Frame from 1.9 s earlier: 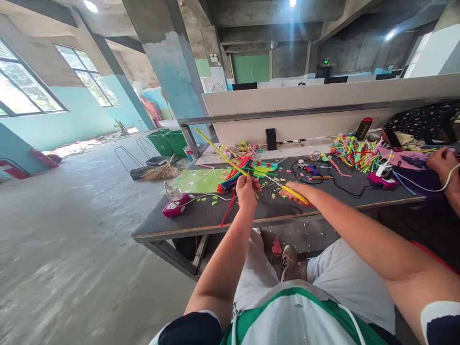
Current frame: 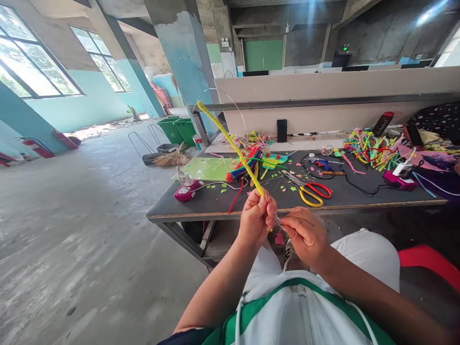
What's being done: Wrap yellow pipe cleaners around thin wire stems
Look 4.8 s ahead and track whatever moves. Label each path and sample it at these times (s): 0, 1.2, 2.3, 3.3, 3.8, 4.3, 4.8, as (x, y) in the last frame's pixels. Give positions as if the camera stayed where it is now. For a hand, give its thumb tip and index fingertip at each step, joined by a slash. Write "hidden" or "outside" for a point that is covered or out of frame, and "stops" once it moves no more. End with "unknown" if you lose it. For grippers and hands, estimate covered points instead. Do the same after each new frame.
yellow pipe-cleaner-wrapped wire stem: (239, 153) (234, 144) (235, 141) (240, 146) (290, 176) (294, 191) (296, 191)
left hand: (266, 197)/(267, 201) (267, 200)/(270, 205) (272, 203)/(273, 207) (271, 200)/(272, 205) (293, 222)/(292, 230) (295, 232)/(297, 237) (295, 234)/(293, 236)
right hand: (285, 226)/(278, 225) (285, 226)/(280, 228) (286, 227)/(280, 229) (285, 226)/(280, 229) (289, 207)/(281, 207) (291, 211)/(293, 220) (291, 213)/(294, 222)

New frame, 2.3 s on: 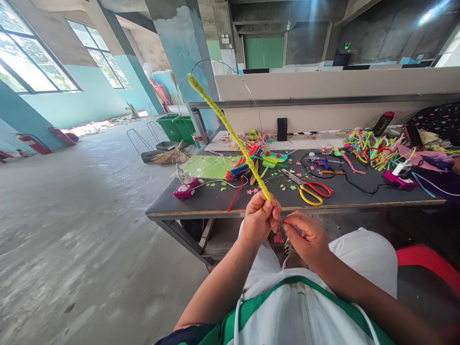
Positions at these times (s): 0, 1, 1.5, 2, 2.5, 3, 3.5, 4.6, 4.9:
yellow pipe-cleaner-wrapped wire stem: (236, 138) (241, 143) (290, 175) (294, 190) (297, 190) (299, 190) (296, 187) (297, 190) (292, 166)
left hand: (272, 201)/(273, 206) (271, 198)/(272, 203) (293, 220)/(291, 228) (295, 231)/(296, 236) (295, 233)/(293, 234) (293, 231)/(289, 234) (292, 229)/(287, 234) (296, 231)/(290, 237) (291, 200)/(286, 207)
right hand: (286, 225)/(280, 227) (285, 224)/(280, 228) (290, 206)/(281, 205) (292, 209)/(293, 218) (291, 211)/(294, 220) (289, 211)/(291, 221) (294, 212)/(287, 210) (295, 210)/(290, 213) (286, 186)/(289, 189)

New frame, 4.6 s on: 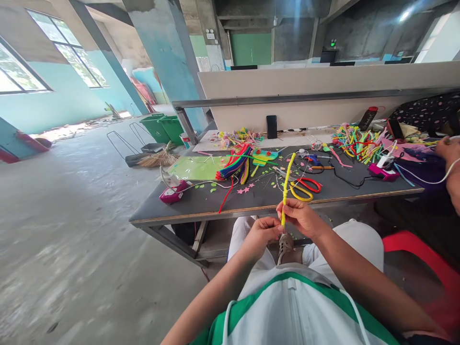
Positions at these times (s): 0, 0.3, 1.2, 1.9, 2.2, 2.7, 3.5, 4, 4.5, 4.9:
yellow pipe-cleaner-wrapped wire stem: (285, 187) (279, 163) (281, 140) (286, 141) (286, 140) (285, 140) (290, 141) (281, 131) (313, 131) (296, 175)
left hand: (285, 228)/(280, 234) (280, 197)/(275, 204) (284, 156)/(285, 160) (283, 159)/(282, 163) (284, 160)/(283, 165) (284, 161)/(282, 166) (286, 162)/(285, 167) (287, 156)/(284, 162) (301, 162)/(297, 169) (283, 219)/(280, 224)
right hand: (283, 207)/(279, 211) (274, 184)/(278, 186) (282, 146)/(282, 152) (282, 152)/(284, 155) (283, 150)/(280, 152) (282, 151)/(281, 152) (288, 143)/(286, 147) (283, 139)/(281, 141) (295, 156)/(300, 163) (282, 206)/(286, 211)

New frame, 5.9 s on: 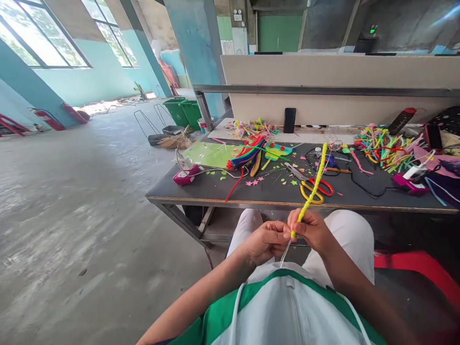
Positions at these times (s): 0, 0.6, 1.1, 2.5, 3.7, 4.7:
yellow pipe-cleaner-wrapped wire stem: (314, 191) (304, 188) (310, 186) (305, 193) (306, 187) (298, 189)
left hand: (291, 236)/(291, 240) (294, 231)/(290, 236) (286, 226)/(287, 233) (295, 233)/(291, 235) (291, 228)/(292, 234) (291, 231)/(290, 235)
right hand: (294, 225)/(294, 229) (292, 220)/(290, 220) (287, 218)/(290, 221) (293, 220)/(295, 226) (295, 212)/(297, 217) (293, 213)/(290, 213)

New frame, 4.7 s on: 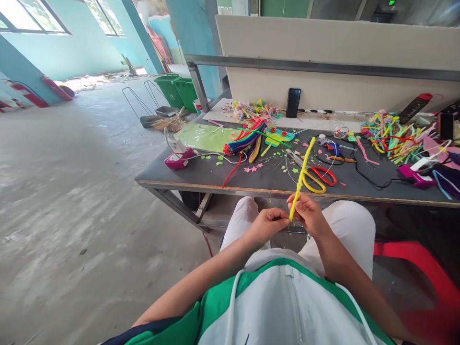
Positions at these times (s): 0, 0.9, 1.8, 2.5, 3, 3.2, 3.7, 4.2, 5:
left hand: (291, 222)/(290, 226) (293, 225)/(292, 230) (289, 224)/(288, 229) (293, 227)/(291, 232) (282, 219)/(285, 224) (287, 222)/(285, 228) (289, 225)/(288, 230) (284, 220)/(285, 226) (291, 224)/(288, 228)
right hand: (295, 203)/(290, 203) (294, 208)/(293, 213) (290, 206)/(292, 207) (298, 208)/(296, 213) (285, 206)/(287, 210) (287, 208)/(288, 213) (293, 212)/(290, 218) (286, 204)/(288, 207) (294, 204)/(291, 209)

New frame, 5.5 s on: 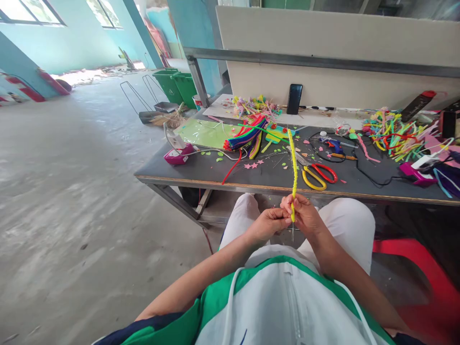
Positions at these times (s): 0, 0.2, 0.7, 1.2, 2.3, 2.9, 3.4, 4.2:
yellow pipe-cleaner-wrapped wire stem: (295, 175) (295, 175) (286, 171) (297, 170) (293, 175) (295, 179) (302, 178) (305, 180)
left hand: (294, 220)/(288, 226) (293, 222)/(286, 227) (283, 214)/(285, 217) (285, 216)/(284, 223) (282, 215)/(282, 221) (287, 216)/(283, 221) (290, 224)/(286, 226) (278, 214)/(281, 218)
right hand: (294, 200)/(288, 203) (295, 201)/(288, 204) (289, 199)/(289, 194) (285, 205)/(281, 201) (283, 205)/(288, 210) (286, 207)/(287, 211) (290, 210)/(290, 215) (284, 202)/(286, 208)

